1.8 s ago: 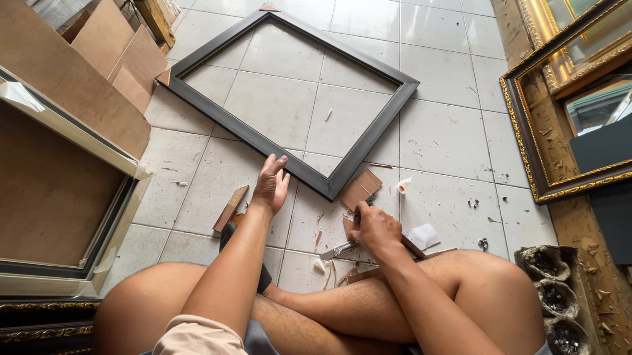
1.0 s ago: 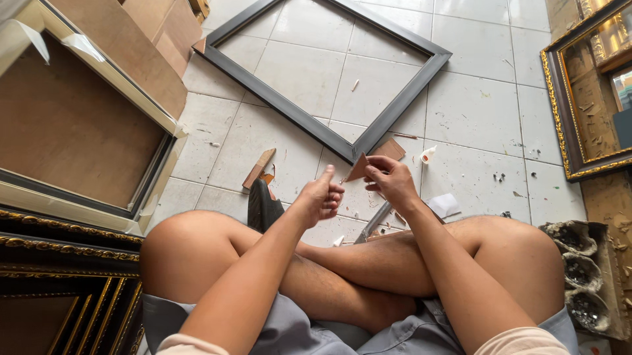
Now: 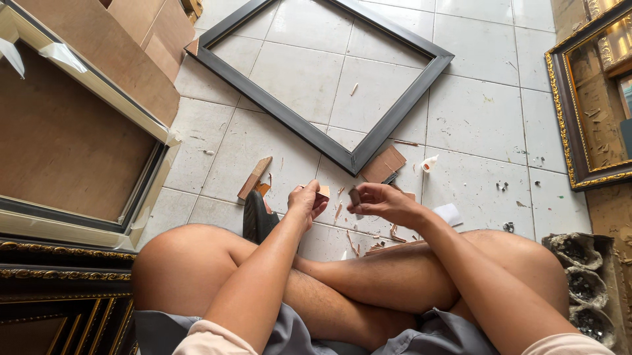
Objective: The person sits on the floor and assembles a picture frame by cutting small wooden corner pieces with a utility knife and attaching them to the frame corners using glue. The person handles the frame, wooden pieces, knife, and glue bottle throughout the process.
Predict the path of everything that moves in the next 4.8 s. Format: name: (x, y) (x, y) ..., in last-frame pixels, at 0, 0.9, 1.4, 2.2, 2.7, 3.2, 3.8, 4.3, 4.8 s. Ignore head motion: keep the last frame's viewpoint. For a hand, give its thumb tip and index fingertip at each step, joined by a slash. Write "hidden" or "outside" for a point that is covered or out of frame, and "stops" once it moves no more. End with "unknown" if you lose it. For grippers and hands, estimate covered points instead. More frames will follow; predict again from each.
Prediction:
triangular wooden corner piece: (322, 193) (327, 192) (328, 193) (329, 193) (330, 192) (331, 195) (331, 194) (330, 195) (346, 202)
left hand: (320, 189)/(316, 189) (323, 191)/(330, 203) (321, 192)/(328, 204) (319, 189)/(328, 201) (320, 189)/(321, 199) (321, 188)/(323, 196) (322, 188)/(323, 194) (323, 188)/(326, 195) (348, 188)/(351, 199)
right hand: (352, 209)/(348, 202) (359, 212)/(362, 217) (362, 212)/(361, 216) (355, 209)/(363, 218) (354, 212)/(362, 218) (353, 203)/(360, 211) (354, 209)/(361, 216) (351, 210)/(356, 218) (353, 198)/(356, 208)

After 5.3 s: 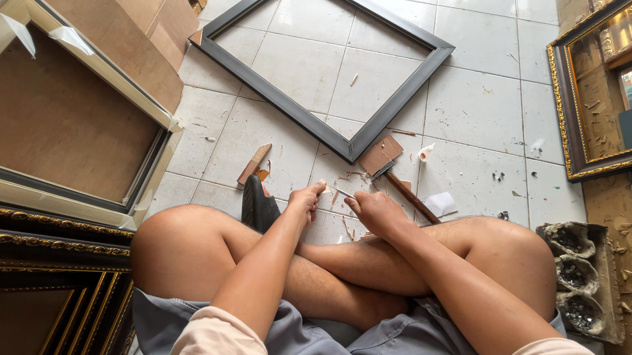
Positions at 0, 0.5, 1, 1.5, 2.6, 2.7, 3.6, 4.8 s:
triangular wooden corner piece: (325, 187) (325, 186) (325, 187) (325, 185) (323, 182) (322, 182) (322, 187) (354, 149)
silver utility knife: (350, 196) (346, 197) (345, 197) (345, 198) (344, 195) (343, 193) (334, 181) (359, 206)
left hand: (326, 183)/(322, 193) (321, 186)/(323, 192) (321, 187)/(323, 192) (320, 186)/(322, 192) (319, 182)/(320, 190) (319, 182)/(320, 190) (316, 184)/(318, 189) (355, 143)/(350, 144)
right hand: (350, 198)/(359, 211) (350, 200)/(359, 209) (350, 198)/(358, 209) (349, 201)/(357, 210) (347, 201)/(357, 208) (346, 198)/(355, 207) (338, 185)/(344, 194) (373, 130)/(359, 143)

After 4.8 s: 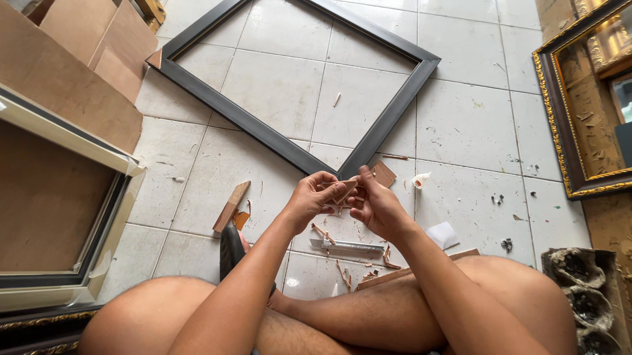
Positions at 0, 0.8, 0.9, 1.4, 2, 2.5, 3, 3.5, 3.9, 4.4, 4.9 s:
triangular wooden corner piece: (344, 190) (340, 183) (338, 185) (342, 193) (347, 195) (339, 194) (315, 181) stops
small white glue bottle: (420, 181) (420, 181) (420, 181) (420, 181) (420, 177) (384, 188) (355, 205) (352, 202) (353, 208) (351, 202) (358, 202)
left hand: (344, 185)/(339, 185) (318, 190)/(321, 160) (316, 202)/(322, 168) (339, 235)/(343, 196) (339, 226)/(342, 186) (347, 241)/(344, 201) (331, 228)/(323, 188) stops
right hand: (364, 167)/(348, 182) (354, 174)/(352, 179) (351, 174)/(351, 181) (450, 171)/(453, 166) (413, 172)/(414, 170) (374, 187)/(375, 180) (350, 210)/(355, 207) (346, 204)/(349, 203) (347, 210)/(350, 212) (343, 205)/(347, 209) (351, 206)/(355, 211)

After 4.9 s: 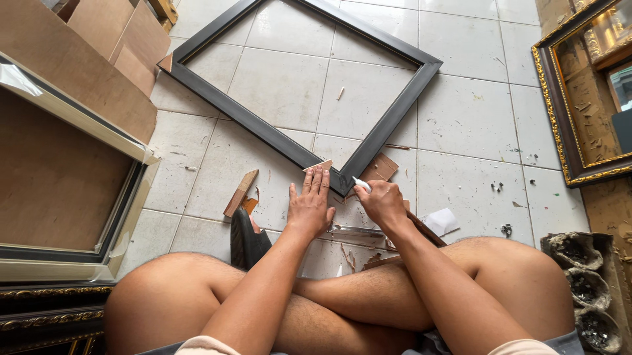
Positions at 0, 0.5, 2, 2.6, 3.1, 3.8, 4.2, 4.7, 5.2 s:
triangular wooden corner piece: (320, 168) (318, 168) (329, 166) (343, 180) stops
small white glue bottle: (362, 185) (358, 189) (360, 177) (412, 160) (426, 165) (424, 170) stops
left hand: (334, 210)/(327, 173) (317, 182)/(314, 176) (326, 180)/(319, 158) (340, 194)/(336, 167) (341, 198)/(335, 164) (345, 219)/(350, 183) (343, 220)/(352, 190) (319, 192)/(334, 170) (342, 196)/(342, 168)
right hand: (356, 189)/(360, 195) (351, 191)/(358, 200) (352, 178)/(358, 193) (406, 153)/(395, 167) (420, 167)/(427, 161) (419, 170)/(426, 163) (419, 177)/(431, 167) (364, 200)/(350, 176) (377, 186)/(370, 172)

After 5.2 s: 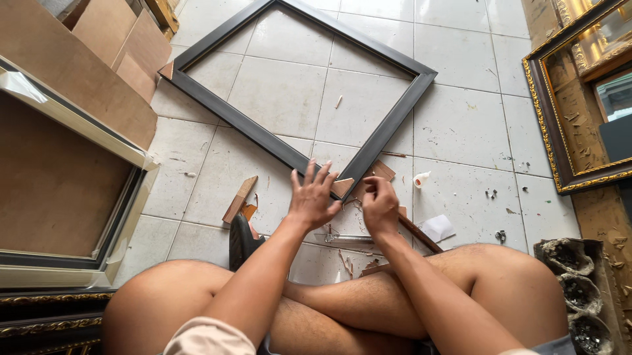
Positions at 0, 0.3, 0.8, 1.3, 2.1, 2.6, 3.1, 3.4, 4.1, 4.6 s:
black picture frame: (300, 82) (298, 79) (352, 88) (332, 85) (310, 66) stops
triangular wooden corner piece: (342, 186) (335, 189) (322, 194) (208, 114) (184, 75) (185, 81) stops
silver utility knife: (349, 239) (349, 239) (349, 239) (349, 239) (349, 239) (349, 239) (349, 239) (349, 239) (371, 223) (355, 195)
square plywood piece: (377, 176) (377, 176) (377, 176) (377, 177) (377, 179) (376, 189) (370, 195) (347, 207) (326, 212) (323, 214)
left hand: (338, 203)/(338, 176) (346, 198)/(342, 159) (315, 216)/(327, 180) (292, 153)/(276, 164) (292, 142)/(264, 142) (339, 193)/(334, 178) (325, 213)/(322, 200) (329, 207)/(328, 192) (319, 211)/(319, 208) (317, 203)/(313, 198)
right hand: (373, 193)/(365, 179) (364, 192)/(357, 195) (440, 138)/(433, 141) (401, 167)/(381, 178) (372, 195)/(383, 171) (359, 206)/(372, 181) (364, 208)/(371, 178) (351, 193)/(346, 184) (373, 241)/(368, 231) (349, 204)/(347, 205)

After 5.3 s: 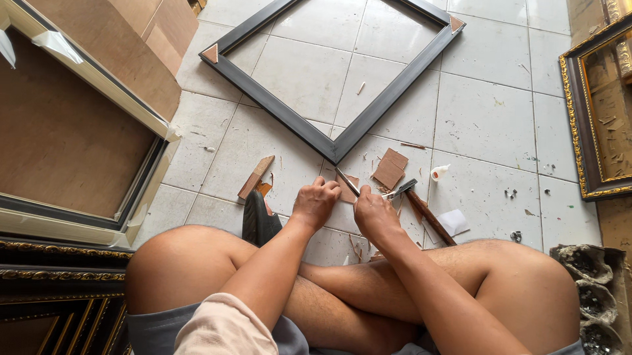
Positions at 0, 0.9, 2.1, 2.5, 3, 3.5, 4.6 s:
silver utility knife: (352, 187) (355, 183) (346, 182) (359, 208) (375, 191) (381, 190) (354, 188)
square plywood piece: (345, 189) (343, 188) (340, 186) (344, 187) (346, 180) (325, 198) (352, 192)
left hand: (329, 198)/(334, 198) (339, 200)/(342, 196) (342, 195)/(334, 194) (340, 196)/(333, 193) (344, 185)/(346, 175) (309, 189)/(311, 183) (347, 201)/(342, 198)
right hand: (362, 203)/(364, 201) (357, 191)/(357, 196) (344, 190)/(350, 196) (363, 214)/(366, 225) (375, 200)/(372, 213) (381, 197)/(376, 209) (357, 197)/(360, 201)

